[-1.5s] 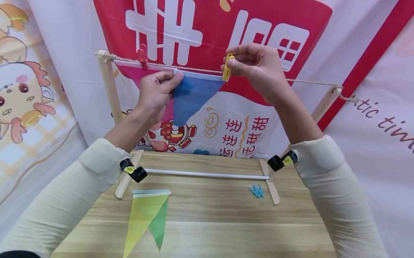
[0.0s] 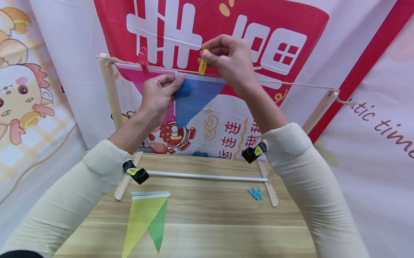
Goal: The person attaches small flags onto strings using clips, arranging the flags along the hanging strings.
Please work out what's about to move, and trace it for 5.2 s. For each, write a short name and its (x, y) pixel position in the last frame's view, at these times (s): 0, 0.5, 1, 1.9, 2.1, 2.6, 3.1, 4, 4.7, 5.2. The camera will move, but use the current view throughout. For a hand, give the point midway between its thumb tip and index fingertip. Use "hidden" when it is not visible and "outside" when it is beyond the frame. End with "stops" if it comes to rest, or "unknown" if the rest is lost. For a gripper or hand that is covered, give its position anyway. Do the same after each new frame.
yellow clothespin: (203, 63) (199, 69) stops
left hand: (180, 75) (181, 74) (179, 73) (179, 74) (179, 75) (180, 81) (180, 87) (176, 96) (170, 108) (170, 116)
right hand: (199, 50) (194, 54) (192, 57) (191, 61) (191, 61) (196, 63) (212, 58) (229, 74) (237, 109) (240, 124)

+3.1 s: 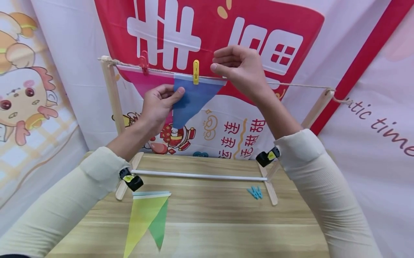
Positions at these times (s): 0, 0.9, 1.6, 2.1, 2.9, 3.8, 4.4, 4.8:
left hand: (180, 88) (176, 96) (170, 109) (170, 117) (168, 130) (164, 150) (162, 161) (161, 169)
right hand: (210, 59) (227, 74) (235, 109) (239, 124) (240, 148) (240, 172) (241, 179) (244, 182)

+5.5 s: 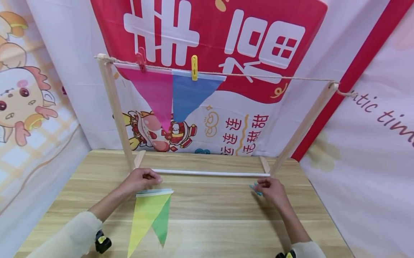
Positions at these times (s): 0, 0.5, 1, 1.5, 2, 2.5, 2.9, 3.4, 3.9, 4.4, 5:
yellow triangular flag: (146, 212) (146, 212) (144, 213) (144, 212) (145, 212) (145, 213) (146, 213) (143, 210) (149, 206) (151, 203) (156, 194)
left hand: (158, 179) (155, 189) (153, 192) (152, 191) (153, 191) (152, 194) (151, 194) (154, 190) (157, 186) (155, 185) (159, 180)
right hand: (252, 184) (253, 187) (248, 184) (245, 185) (245, 186) (245, 188) (245, 189) (243, 187) (241, 185) (242, 181) (242, 179)

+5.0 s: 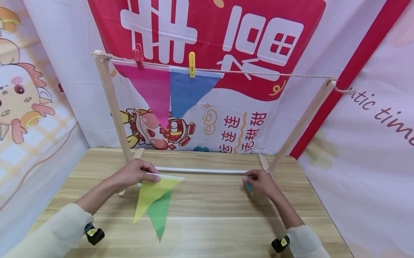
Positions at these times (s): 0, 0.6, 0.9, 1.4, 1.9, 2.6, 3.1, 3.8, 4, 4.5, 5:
yellow triangular flag: (154, 191) (159, 180) (163, 175) (171, 167) (174, 165) (177, 161) (181, 156) (186, 149) (188, 148) (190, 144) (193, 138)
light blue clothespin: (249, 186) (251, 182) (250, 178) (251, 170) (252, 165) (253, 157) (253, 152) (253, 144) (254, 141) (256, 135) (258, 130)
left hand: (158, 177) (163, 167) (165, 163) (168, 159) (171, 156) (175, 152) (177, 146) (180, 139) (182, 138) (185, 134) (187, 127)
right hand: (241, 177) (243, 173) (243, 171) (244, 163) (244, 158) (245, 151) (246, 145) (245, 136) (245, 134) (249, 127) (250, 122)

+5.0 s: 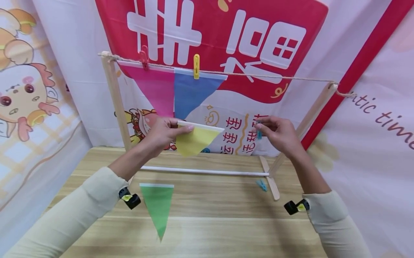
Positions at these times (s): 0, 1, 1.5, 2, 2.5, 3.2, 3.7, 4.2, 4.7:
yellow triangular flag: (196, 138) (198, 130) (203, 125) (205, 116) (207, 107) (213, 104) (225, 103) (231, 101) (240, 99)
light blue clothespin: (259, 132) (259, 125) (261, 120) (262, 111) (263, 102) (264, 91) (265, 81) (263, 71) (259, 64)
left hand: (190, 127) (192, 118) (197, 113) (199, 103) (201, 94) (207, 90) (220, 89) (227, 88) (233, 85)
right hand: (252, 124) (251, 116) (254, 110) (254, 101) (255, 91) (256, 79) (258, 68) (258, 58) (255, 50)

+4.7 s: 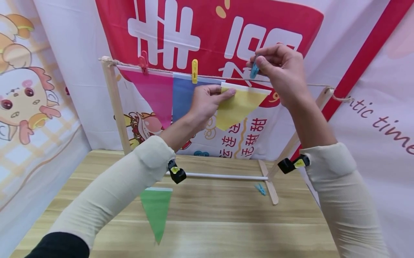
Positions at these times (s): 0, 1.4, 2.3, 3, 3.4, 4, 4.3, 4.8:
light blue clothespin: (255, 69) (248, 76) stops
left hand: (230, 89) (233, 84) (233, 84) (230, 90) (226, 95) (220, 100) (216, 104) (205, 114)
right hand: (251, 56) (242, 63) (241, 65) (249, 62) (261, 60) (264, 71) (260, 80) (252, 104)

